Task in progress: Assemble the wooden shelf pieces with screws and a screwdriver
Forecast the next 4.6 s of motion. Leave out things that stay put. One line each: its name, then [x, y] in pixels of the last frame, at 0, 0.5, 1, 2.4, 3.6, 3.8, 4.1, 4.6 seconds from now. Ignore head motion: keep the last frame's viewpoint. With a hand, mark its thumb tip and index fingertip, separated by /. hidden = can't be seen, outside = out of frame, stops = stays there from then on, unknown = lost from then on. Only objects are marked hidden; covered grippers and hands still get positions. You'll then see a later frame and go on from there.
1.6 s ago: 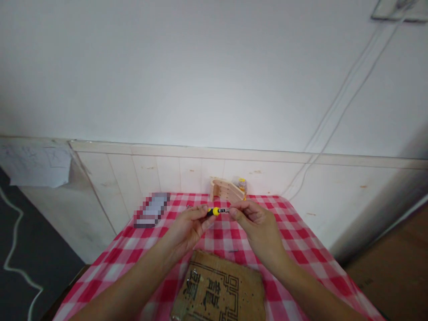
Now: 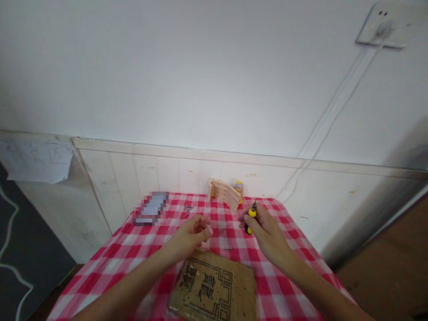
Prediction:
yellow and black screwdriver: [251, 218] [232, 243] [219, 221] [223, 219] [279, 235] [279, 238] [248, 221] [250, 226]
brown wrapped block with printed characters: [213, 288] [214, 285] [218, 266] stops
left hand: [215, 230]/[210, 226] [203, 266]/[201, 253] [174, 235]/[176, 235] [187, 213]/[187, 210] [204, 234]/[202, 226] [213, 231]/[210, 234] [205, 225]/[204, 237] [213, 235]/[211, 243]
right hand: [244, 215]/[243, 219] [234, 244]/[232, 249] [223, 228]/[220, 228] [218, 224]/[220, 224] [281, 246]/[268, 232] [283, 248]/[274, 231] [253, 225]/[247, 224] [238, 195]/[239, 194]

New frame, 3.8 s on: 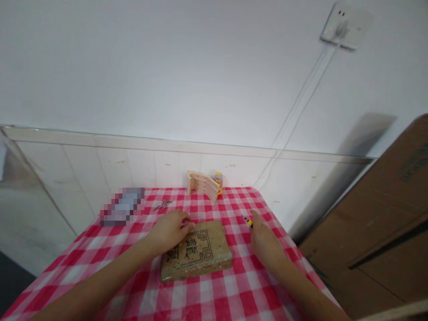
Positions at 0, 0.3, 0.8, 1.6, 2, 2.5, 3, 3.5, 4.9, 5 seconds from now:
yellow and black screwdriver: [249, 222] [222, 210] [227, 216] stops
curved wooden bracket: [203, 185] [203, 185] [203, 186] [197, 198] [190, 218] [196, 208] [190, 202] [194, 204] [190, 219] [189, 219]
left hand: [190, 223]/[188, 226] [183, 218]/[182, 230] [190, 227]/[189, 234] [180, 211]/[182, 223] [177, 208]/[183, 214] [177, 209]/[178, 218] [180, 213]/[178, 207] [182, 220]/[182, 212] [190, 219]/[189, 226] [190, 220]/[189, 226]
right hand: [256, 231]/[249, 216] [230, 213]/[225, 213] [216, 186]/[218, 185] [213, 182]/[212, 188] [194, 188]/[193, 186] [209, 186]/[210, 191] [208, 190]/[207, 186] [210, 188]/[208, 183] [192, 212]/[187, 215] [192, 213]/[187, 218]

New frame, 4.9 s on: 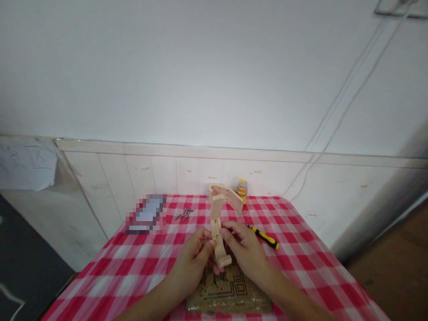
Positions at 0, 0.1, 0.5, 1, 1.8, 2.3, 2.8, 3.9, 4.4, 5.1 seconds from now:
brown wrapped block with printed characters: [227, 285] [227, 285] [227, 285] [224, 279] [211, 239] [222, 220] [227, 223] [229, 238] [227, 240] [230, 237]
curved wooden bracket: [218, 235] [217, 235] [218, 233] [229, 220] [224, 226] [219, 232] [216, 232] [206, 233] [201, 231] [202, 232]
left hand: [219, 236]/[216, 243] [219, 237]/[216, 243] [220, 237]/[217, 245] [207, 277]/[198, 255] [211, 234]/[211, 220] [211, 246]/[212, 220] [212, 248]/[213, 222] [211, 230]/[215, 220] [208, 228]/[214, 219] [208, 228]/[210, 224]
right hand: [221, 227]/[213, 230] [220, 228]/[214, 233] [219, 231]/[215, 232] [227, 222]/[225, 223] [225, 226]/[225, 219] [221, 234]/[219, 229] [218, 233]/[216, 233] [219, 240]/[212, 239] [229, 238]/[221, 228] [203, 272]/[198, 258]

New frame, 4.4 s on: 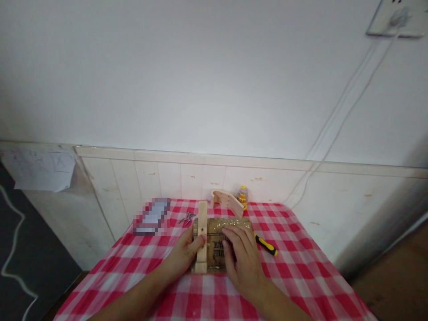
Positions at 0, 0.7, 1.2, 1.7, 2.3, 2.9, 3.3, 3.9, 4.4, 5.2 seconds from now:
brown wrapped block with printed characters: [222, 243] [225, 241] [224, 240] [224, 238] [223, 239] [223, 238] [223, 239] [221, 239] [218, 245] [212, 307]
curved wooden bracket: [202, 235] [202, 236] [203, 237] [203, 236] [203, 235] [203, 234] [203, 234] [202, 235] [203, 234] [216, 267]
left hand: [208, 232]/[214, 224] [208, 232]/[210, 229] [208, 234]/[210, 227] [208, 233]/[210, 226] [209, 232]/[210, 226] [209, 232]/[210, 227] [208, 233]/[209, 227] [208, 233]/[209, 226] [209, 232]/[211, 228] [210, 287]/[217, 283]
right hand: [227, 242]/[220, 233] [203, 274]/[198, 260] [209, 271]/[204, 271] [208, 266]/[202, 258] [208, 265]/[203, 262] [208, 266]/[201, 260] [208, 267]/[200, 261] [217, 269]/[202, 260] [222, 245]/[212, 242] [210, 271]/[208, 258]

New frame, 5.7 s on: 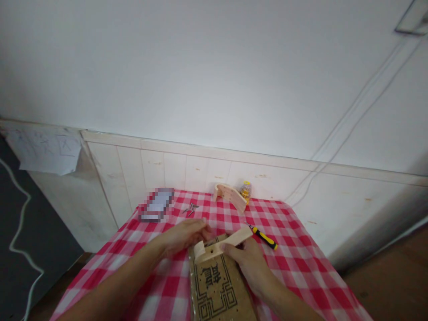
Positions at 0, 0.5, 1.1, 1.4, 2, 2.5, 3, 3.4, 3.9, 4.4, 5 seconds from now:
yellow and black screwdriver: [263, 237] [263, 237] [260, 233] [260, 234] [246, 219] [245, 220] [245, 220] [245, 220] [245, 220] [245, 220] [257, 215]
left hand: [207, 216]/[210, 231] [217, 259]/[224, 241] [216, 257]/[221, 249] [215, 257]/[222, 249] [216, 260]/[220, 243] [197, 198]/[195, 202] [189, 205]/[191, 208] [186, 204]/[188, 207] [192, 206]/[190, 209] [194, 203]/[192, 207] [220, 207]/[218, 206]
right hand: [222, 246]/[222, 244] [225, 247]/[233, 239] [264, 226]/[261, 219] [262, 234]/[258, 237] [244, 219]/[239, 214] [244, 222]/[239, 214] [244, 221]/[239, 214] [244, 221]/[239, 215] [244, 221]/[239, 215] [245, 221]/[240, 215] [254, 214]/[250, 209]

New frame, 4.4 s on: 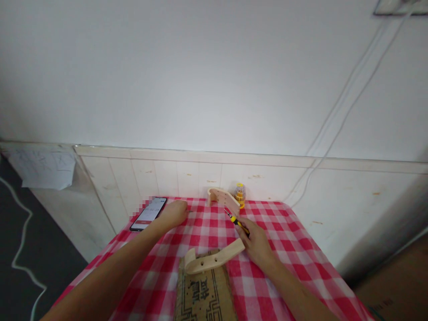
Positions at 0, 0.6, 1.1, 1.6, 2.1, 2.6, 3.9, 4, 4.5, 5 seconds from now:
yellow and black screwdriver: [239, 225] [249, 218] [264, 201] [234, 200] [234, 201] [231, 201] [259, 241] [258, 243] [255, 243] [250, 230]
small metal screw: hidden hidden hidden [216, 222] [216, 229] [216, 230] [212, 227] [212, 227] [209, 228] [209, 225]
left hand: [186, 210]/[185, 214] [205, 212]/[206, 211] [216, 224]/[215, 227] [216, 226]/[217, 224] [219, 233]/[218, 232] [220, 233]/[218, 233] [213, 225]/[210, 231] [212, 223]/[209, 232] [210, 222]/[210, 233] [210, 220]/[205, 230]
right hand: [238, 225]/[233, 219] [245, 217]/[242, 212] [256, 197]/[256, 195] [230, 194]/[233, 191] [232, 196]/[241, 180] [229, 202]/[236, 180] [263, 264]/[269, 237] [266, 261]/[271, 231] [266, 262]/[256, 240] [263, 246]/[262, 211]

